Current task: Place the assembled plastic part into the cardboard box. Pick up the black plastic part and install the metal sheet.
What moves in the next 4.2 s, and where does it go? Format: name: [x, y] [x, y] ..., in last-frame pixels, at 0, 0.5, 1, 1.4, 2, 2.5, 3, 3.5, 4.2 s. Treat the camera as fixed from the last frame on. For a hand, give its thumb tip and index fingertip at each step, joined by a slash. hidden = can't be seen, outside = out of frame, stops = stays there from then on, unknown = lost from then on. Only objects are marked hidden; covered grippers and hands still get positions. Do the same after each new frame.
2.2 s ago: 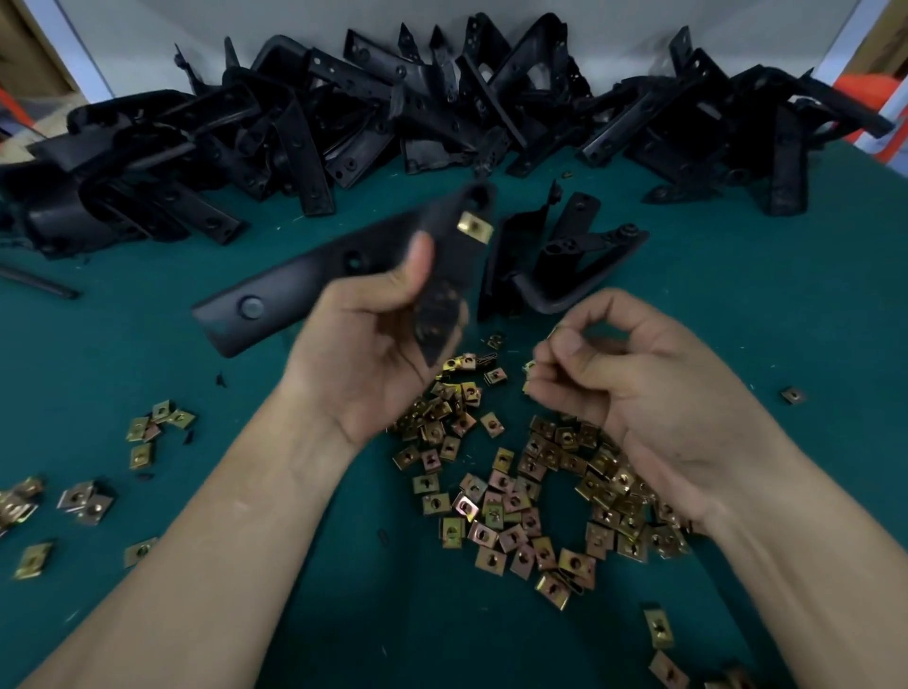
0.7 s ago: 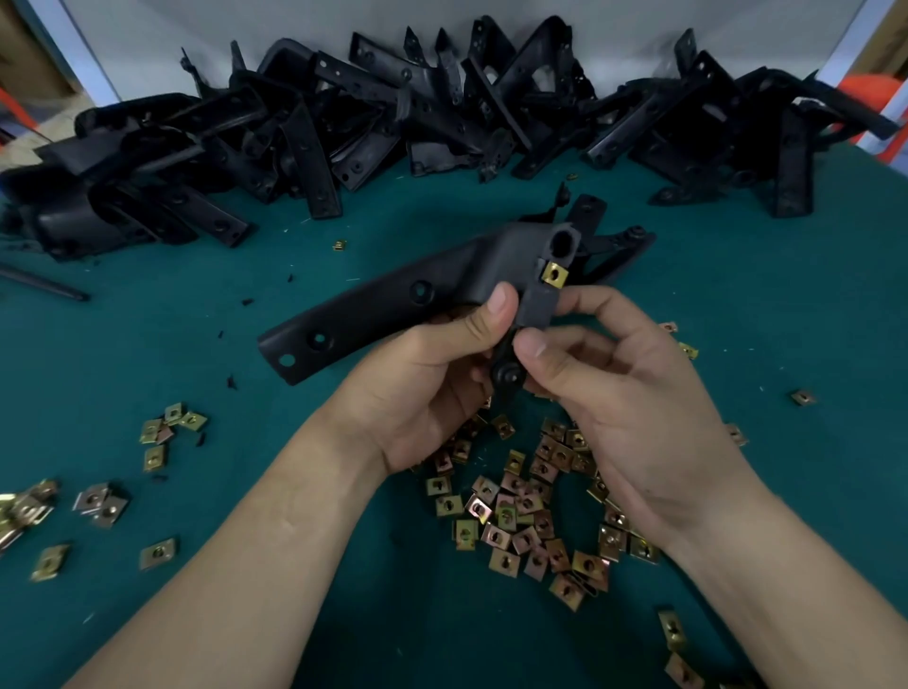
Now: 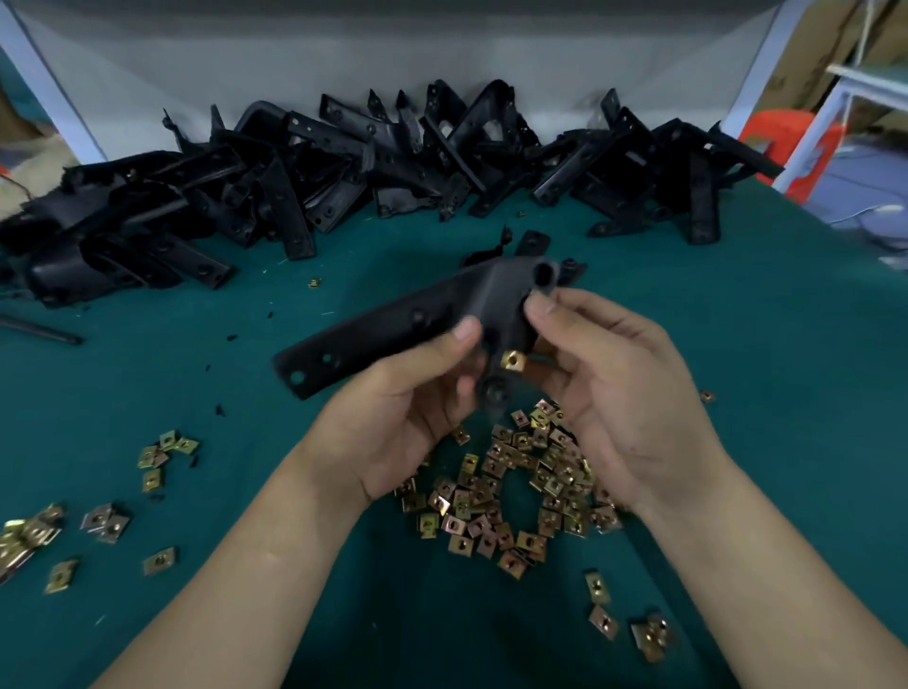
black plastic bracket: [451, 308] outside outside hidden hidden hidden hidden hidden hidden
black plastic bracket: [539, 307] [539, 307] [539, 307] [539, 307] [539, 307] [521, 286] [433, 317] [340, 271] [347, 309]
brass metal clip: [514, 361] outside hidden hidden hidden hidden hidden hidden hidden
left hand: [477, 330]/[488, 317] [849, 480]/[835, 457] outside outside [421, 354]/[421, 330] [389, 332]/[395, 322] [405, 303]/[430, 310] [349, 292]/[362, 288] [382, 302]/[403, 297]
right hand: [533, 305]/[507, 309] outside unknown

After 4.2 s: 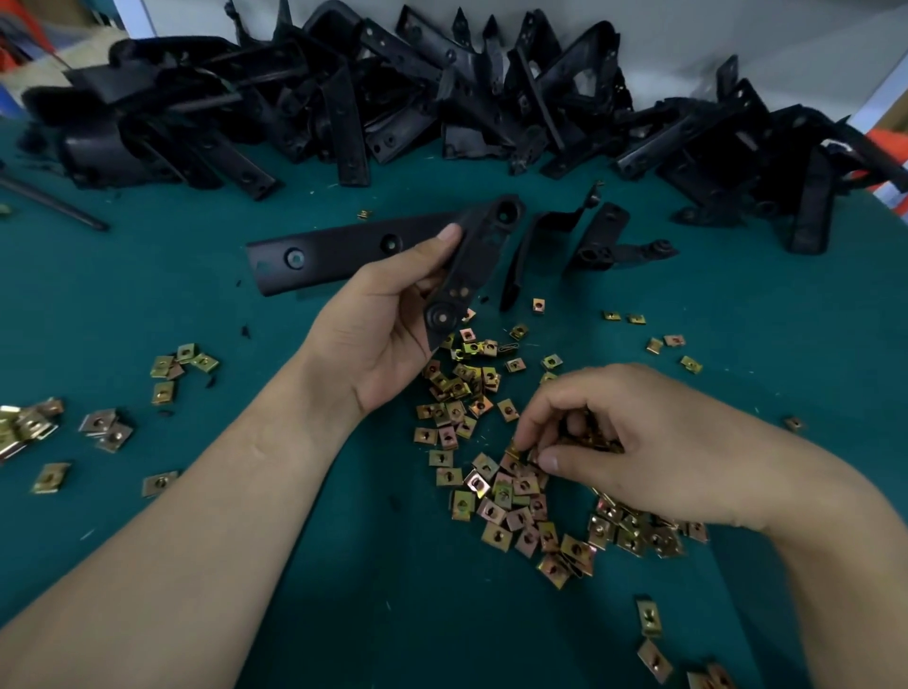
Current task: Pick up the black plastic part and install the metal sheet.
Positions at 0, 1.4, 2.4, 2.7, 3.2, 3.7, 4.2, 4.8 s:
black plastic bracket: [418, 239] [447, 251] [451, 256] [453, 258] [457, 258] [458, 259] [425, 250] [428, 249]
brass metal clip: [528, 457] [537, 338] [533, 336] [518, 328] [519, 322] [516, 317] [480, 283] [487, 290]
left hand: [456, 240]/[482, 238] [481, 260]/[495, 224] [486, 263]/[499, 228] [488, 268]/[500, 228] [490, 265]/[499, 230] [498, 271]/[503, 233] [468, 243]/[466, 212] [472, 249]/[472, 215]
right hand: [530, 459]/[518, 458] [543, 356]/[514, 331] [539, 349]/[515, 321] [538, 347]/[514, 309] [529, 335]/[503, 308] [530, 332]/[514, 301] [526, 361]/[519, 303] [536, 370]/[530, 339]

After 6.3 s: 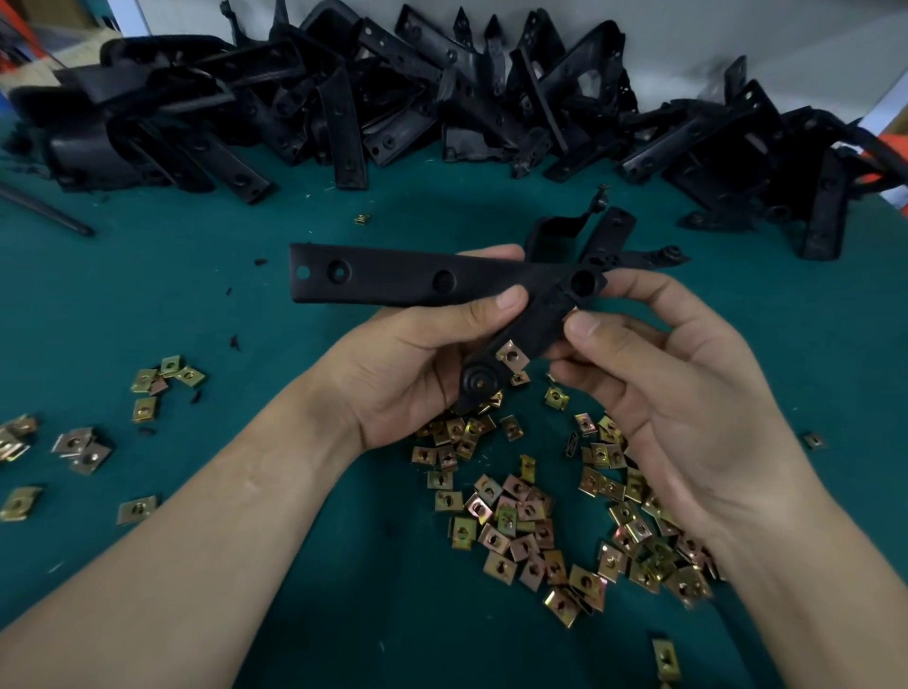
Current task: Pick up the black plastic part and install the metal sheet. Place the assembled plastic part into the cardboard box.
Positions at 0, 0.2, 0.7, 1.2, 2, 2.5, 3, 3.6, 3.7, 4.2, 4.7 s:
black plastic bracket: [472, 281] [479, 289] [458, 272] [474, 286] outside hidden hidden hidden hidden hidden hidden
black plastic bracket: [550, 233] [550, 233] [550, 233] [550, 233] [550, 233] [550, 233] [550, 233] [550, 233] [550, 233] [494, 243] [474, 245]
brass metal clip: [512, 355] [523, 371] [504, 347] [510, 360] outside hidden hidden hidden hidden hidden hidden
brass metal clip: [572, 314] [576, 317] [549, 295] [560, 309] outside hidden hidden hidden hidden hidden hidden
left hand: [514, 306]/[527, 262] [529, 321]/[535, 265] [506, 291]/[508, 244] [518, 309]/[529, 270] [654, 336]/[675, 303] unknown
right hand: [589, 322]/[581, 286] [586, 327]/[577, 287] [589, 319]/[584, 268] [583, 334]/[584, 299] outside unknown

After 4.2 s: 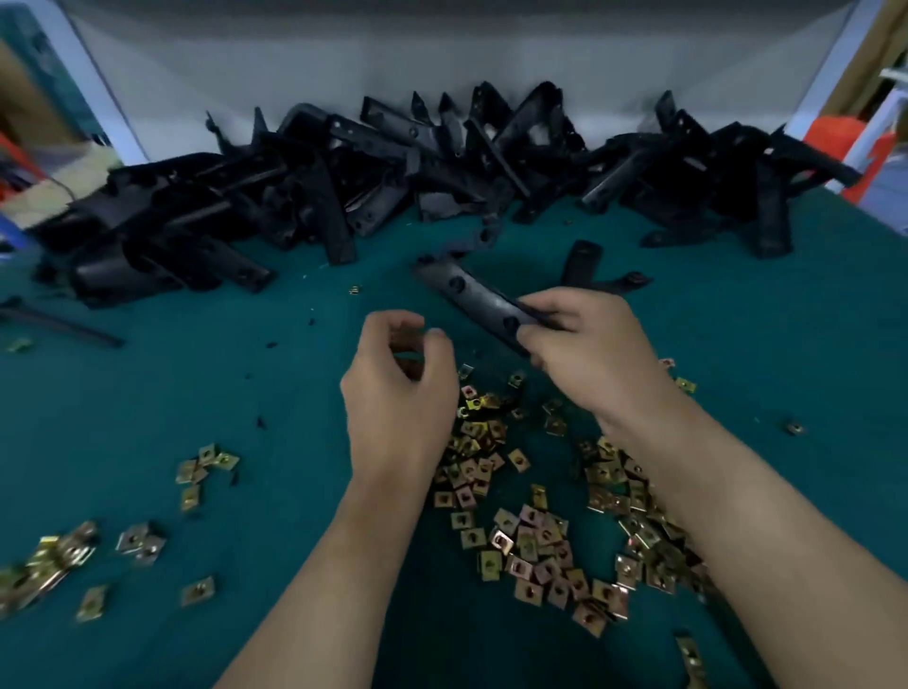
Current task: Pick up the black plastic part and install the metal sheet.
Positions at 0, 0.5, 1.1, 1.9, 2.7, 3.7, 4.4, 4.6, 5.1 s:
black plastic bracket: [475, 296] [458, 301] [395, 307] [398, 318] [419, 326] [383, 324] [400, 327] [402, 327] [420, 338]
brass metal clip: hidden hidden hidden [571, 438] [518, 374] [475, 339] [491, 360] [492, 360] [502, 397]
left hand: [434, 323]/[433, 323] [351, 274]/[468, 316] [410, 308]/[404, 303] [448, 323]/[434, 300] [477, 346]/[459, 319] [453, 324]/[432, 302] [473, 336]/[458, 302] [476, 339]/[459, 303] [482, 340]/[463, 339]
right hand: [522, 327]/[504, 309] [580, 323]/[566, 304] [560, 434]/[563, 417] [561, 454]/[554, 437] [525, 392]/[514, 350] [621, 463]/[594, 416] [580, 522]/[573, 483] [570, 525]/[567, 493] [572, 478]/[566, 480]

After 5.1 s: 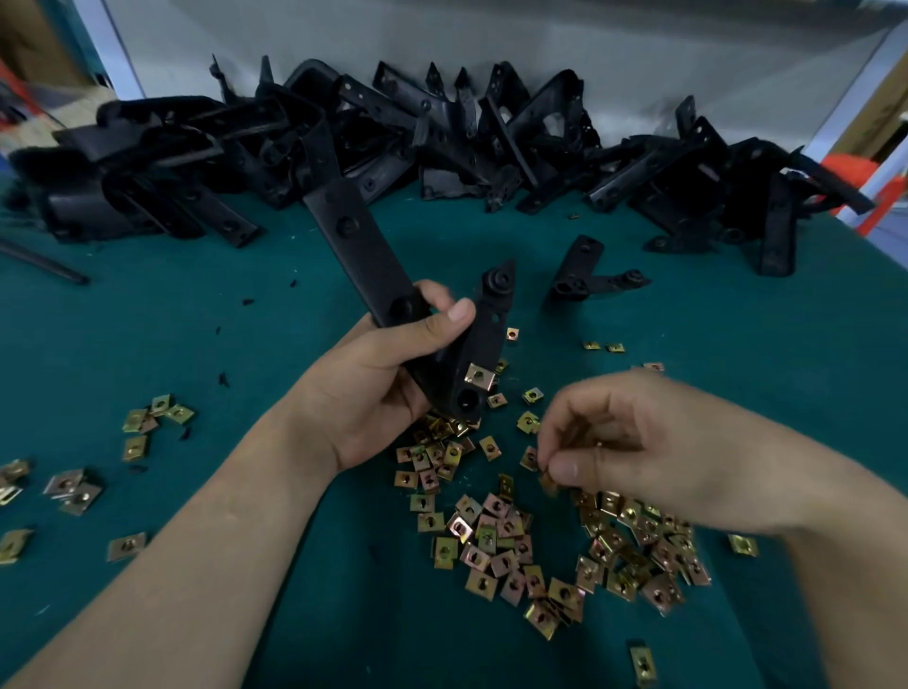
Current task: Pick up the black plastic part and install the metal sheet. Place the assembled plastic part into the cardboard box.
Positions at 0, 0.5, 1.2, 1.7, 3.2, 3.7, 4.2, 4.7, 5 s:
black plastic bracket: [402, 307] [410, 315] [412, 318] [414, 325] [574, 373] hidden outside hidden hidden
brass metal clip: [480, 376] [487, 390] [487, 400] [491, 412] [723, 475] hidden hidden hidden hidden
brass metal clip: [549, 482] [529, 345] [525, 341] [527, 349] [738, 382] hidden hidden hidden hidden
left hand: [466, 313]/[444, 310] [482, 326]/[474, 305] [487, 329]/[480, 313] [488, 341]/[485, 329] [691, 382]/[618, 308] outside outside outside [862, 512]/outside
right hand: [543, 471]/[536, 472] [555, 364]/[533, 347] [536, 354]/[514, 331] [541, 368]/[514, 342] [723, 451]/[710, 382] unknown

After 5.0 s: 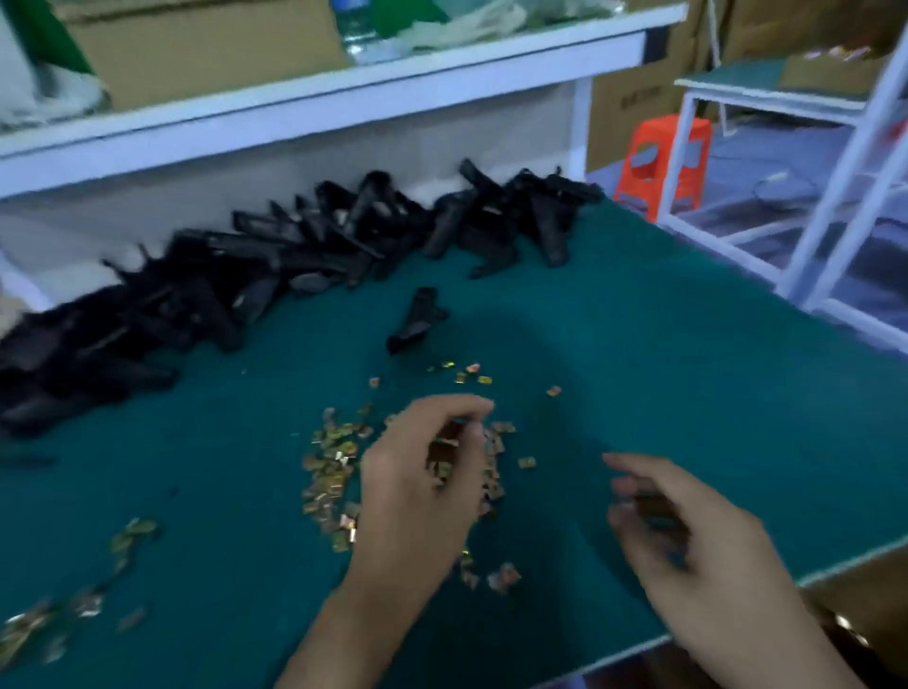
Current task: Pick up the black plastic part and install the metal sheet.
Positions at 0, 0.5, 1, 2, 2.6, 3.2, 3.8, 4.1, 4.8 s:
black plastic bracket: [417, 320] [417, 320] [404, 319] [229, 387] [273, 386] [277, 389] [274, 390] [274, 387] [260, 379]
brass metal clip: hidden hidden hidden [369, 423] [327, 387] [329, 390] [333, 391] [327, 395] [314, 394]
left hand: [476, 425]/[491, 411] [266, 398]/[268, 391] [267, 393]/[271, 387] [263, 368]/[254, 371] [298, 390]/[300, 375] [306, 392]/[302, 376] [307, 395]/[298, 379] [311, 392]/[300, 378] [302, 380]/[292, 362]
right hand: [612, 522]/[596, 474] [388, 341]/[407, 300] [392, 315]/[418, 294] [355, 433]/[354, 428] [338, 394]/[328, 382] [334, 393]/[333, 371] [335, 392]/[344, 381] [327, 393]/[339, 385] [360, 486]/[359, 480]

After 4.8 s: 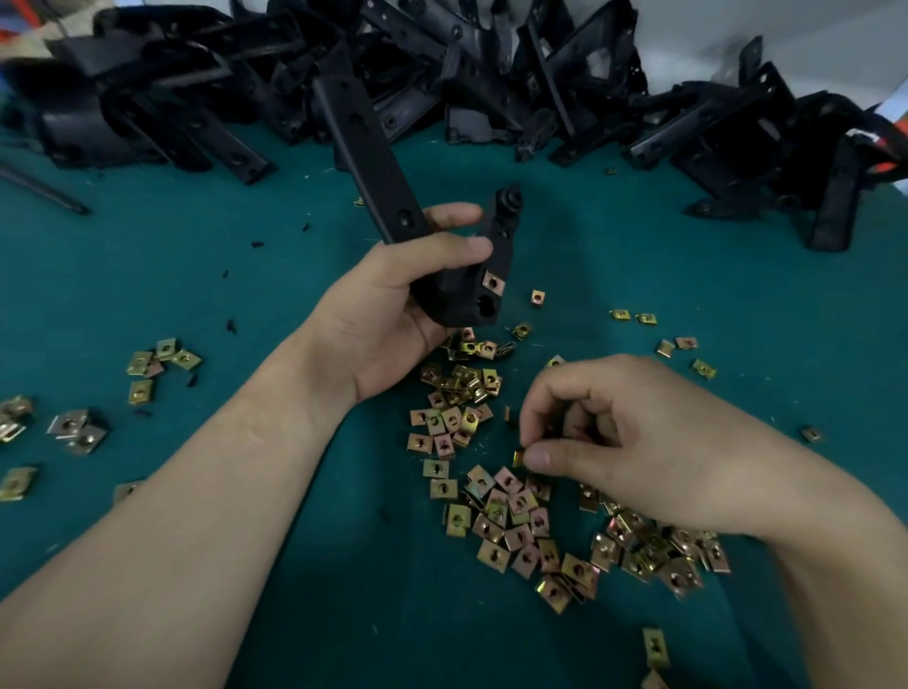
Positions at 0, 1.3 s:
black plastic bracket: [406, 222] [444, 260]
brass metal clip: [492, 283] [523, 350]
brass metal clip: [521, 457] [562, 291]
left hand: [488, 252]/[482, 216] [519, 285]/[509, 278]
right hand: [514, 454]/[518, 446] [591, 296]/[578, 261]

